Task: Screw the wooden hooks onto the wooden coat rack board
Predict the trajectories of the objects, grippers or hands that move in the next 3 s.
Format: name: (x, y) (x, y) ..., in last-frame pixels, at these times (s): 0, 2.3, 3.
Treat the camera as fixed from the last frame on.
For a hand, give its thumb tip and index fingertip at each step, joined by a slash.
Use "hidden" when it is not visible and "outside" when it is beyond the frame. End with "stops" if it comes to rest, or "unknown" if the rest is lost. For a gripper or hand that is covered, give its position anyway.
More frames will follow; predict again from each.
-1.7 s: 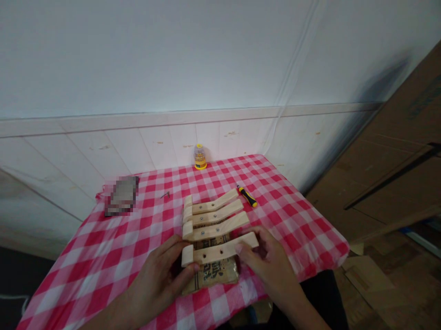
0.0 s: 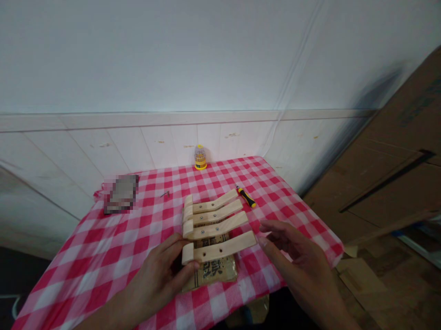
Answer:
small metal screw: (164, 194) (158, 177) (240, 230)
right hand: (260, 236)/(259, 226) (162, 178)/(159, 180) (249, 230)/(240, 231)

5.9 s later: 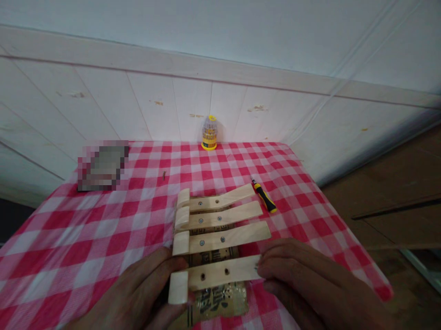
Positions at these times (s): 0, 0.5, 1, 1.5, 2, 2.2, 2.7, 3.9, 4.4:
curved wooden hook: (224, 272) (225, 272) (225, 273) (224, 274) (224, 275) (223, 277) (215, 279) stops
small metal screw: (257, 268) (284, 249) (293, 251) (285, 277) (278, 275) (236, 279) (225, 273) hidden hidden
right hand: (284, 283)/(258, 274) (306, 253)/(288, 256) (302, 249)/(292, 261) (293, 268)/(278, 275) (290, 272)/(273, 288) (258, 285)/(239, 306) (241, 275)/(233, 293) (235, 277)/(223, 298) (238, 276)/(230, 299)

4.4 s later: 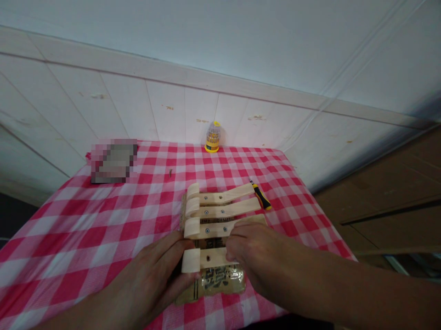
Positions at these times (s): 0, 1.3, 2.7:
right hand: (240, 257)/(233, 275) (231, 264)/(228, 270) unknown

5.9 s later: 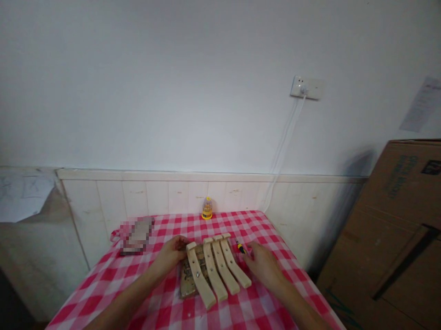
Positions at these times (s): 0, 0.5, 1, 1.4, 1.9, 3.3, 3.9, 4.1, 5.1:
yellow and black screwdriver: (241, 248) (251, 235) (205, 241) (202, 245) (204, 245) (203, 250) stops
left hand: (188, 254)/(190, 243) (185, 261)/(185, 261) (190, 275)/(200, 265) (193, 274)/(201, 265) (199, 269)/(201, 274) stops
right hand: (246, 252)/(245, 250) (253, 236)/(251, 239) (200, 240)/(200, 236) (198, 244)/(202, 234) (202, 243)/(205, 234) (206, 246)/(204, 238) (207, 247)/(202, 238) (208, 248)/(201, 236) (206, 251)/(201, 238)

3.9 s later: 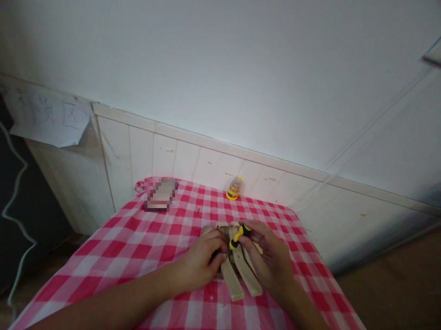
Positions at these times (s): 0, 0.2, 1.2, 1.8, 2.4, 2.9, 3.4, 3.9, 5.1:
right hand: (245, 235)/(242, 224) (245, 237)/(242, 222) (243, 240)/(243, 225) (242, 240)/(242, 223) (238, 240)/(239, 225) (237, 241)/(237, 223) (236, 239)/(240, 224) (245, 239)/(237, 222) (239, 240)/(239, 226)

